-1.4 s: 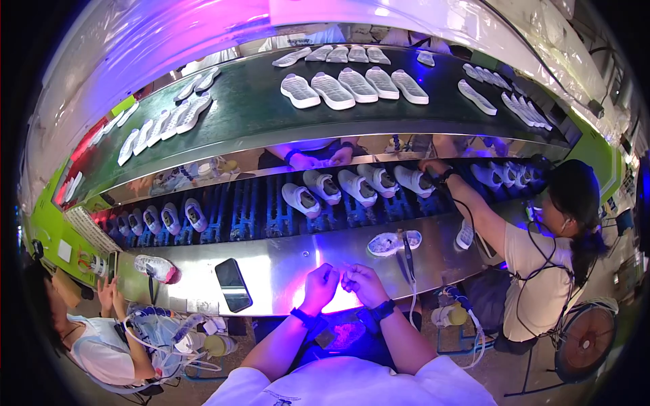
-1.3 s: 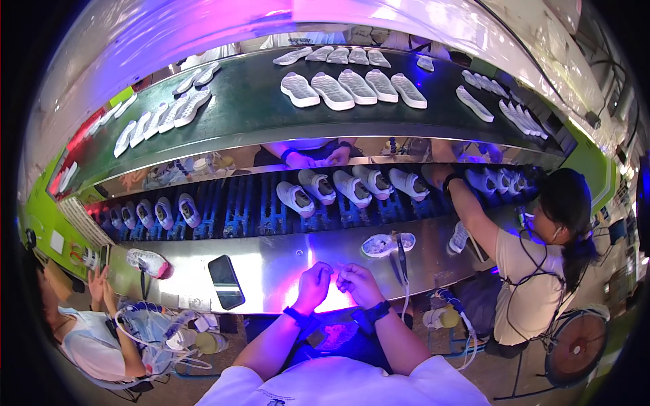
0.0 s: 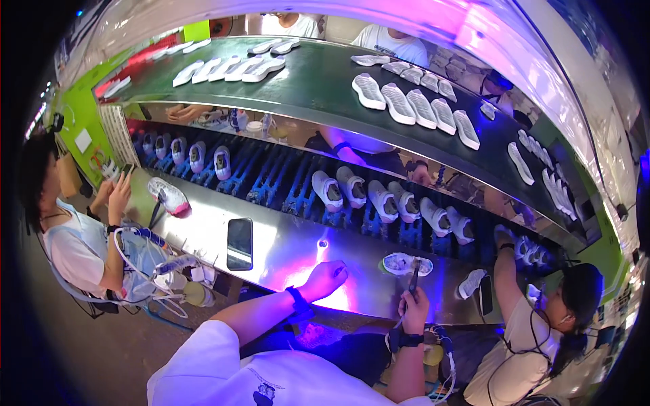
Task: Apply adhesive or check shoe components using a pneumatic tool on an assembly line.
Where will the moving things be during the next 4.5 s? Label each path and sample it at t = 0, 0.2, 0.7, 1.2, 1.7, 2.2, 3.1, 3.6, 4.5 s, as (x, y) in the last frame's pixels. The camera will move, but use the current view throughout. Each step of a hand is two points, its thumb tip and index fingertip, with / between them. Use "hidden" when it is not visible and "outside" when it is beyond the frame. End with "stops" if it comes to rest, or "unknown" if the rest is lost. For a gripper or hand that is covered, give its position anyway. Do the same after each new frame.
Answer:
black pneumatic glue brush with hose: (413, 281) (414, 284) (415, 284) (419, 285) (423, 286) (424, 284) (431, 303) (412, 310) (426, 339)
white shoe upper on a last: (327, 191) (327, 191) (330, 195) (323, 185) (304, 175) (305, 183) stops
white shoe upper on a last: (351, 187) (351, 187) (351, 187) (351, 187) (351, 187) (350, 191) (386, 289) (381, 322) (405, 323)
left hand: (347, 271)/(345, 273) (332, 247)/(331, 248) (334, 187)/(326, 185) (331, 180)/(315, 178) (325, 183)/(315, 172) (357, 206)/(350, 179) (371, 310)/(378, 277) (355, 328)/(377, 323) (376, 324)/(398, 320)
right hand: (405, 293)/(406, 289) (405, 296)/(408, 287) (405, 296)/(408, 289) (409, 298)/(412, 292) (414, 298)/(416, 294) (414, 296)/(417, 291) (425, 320)/(429, 304) (409, 324)/(416, 305) (421, 348)/(423, 332)

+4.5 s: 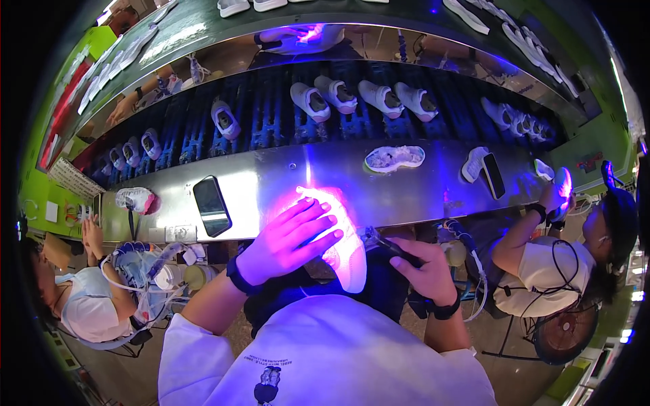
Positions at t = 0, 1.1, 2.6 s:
white shoe upper on a last: (337, 238) (328, 233) (350, 241)
left hand: (319, 243)/(338, 234) (307, 249)/(314, 218) (348, 251)/(341, 249)

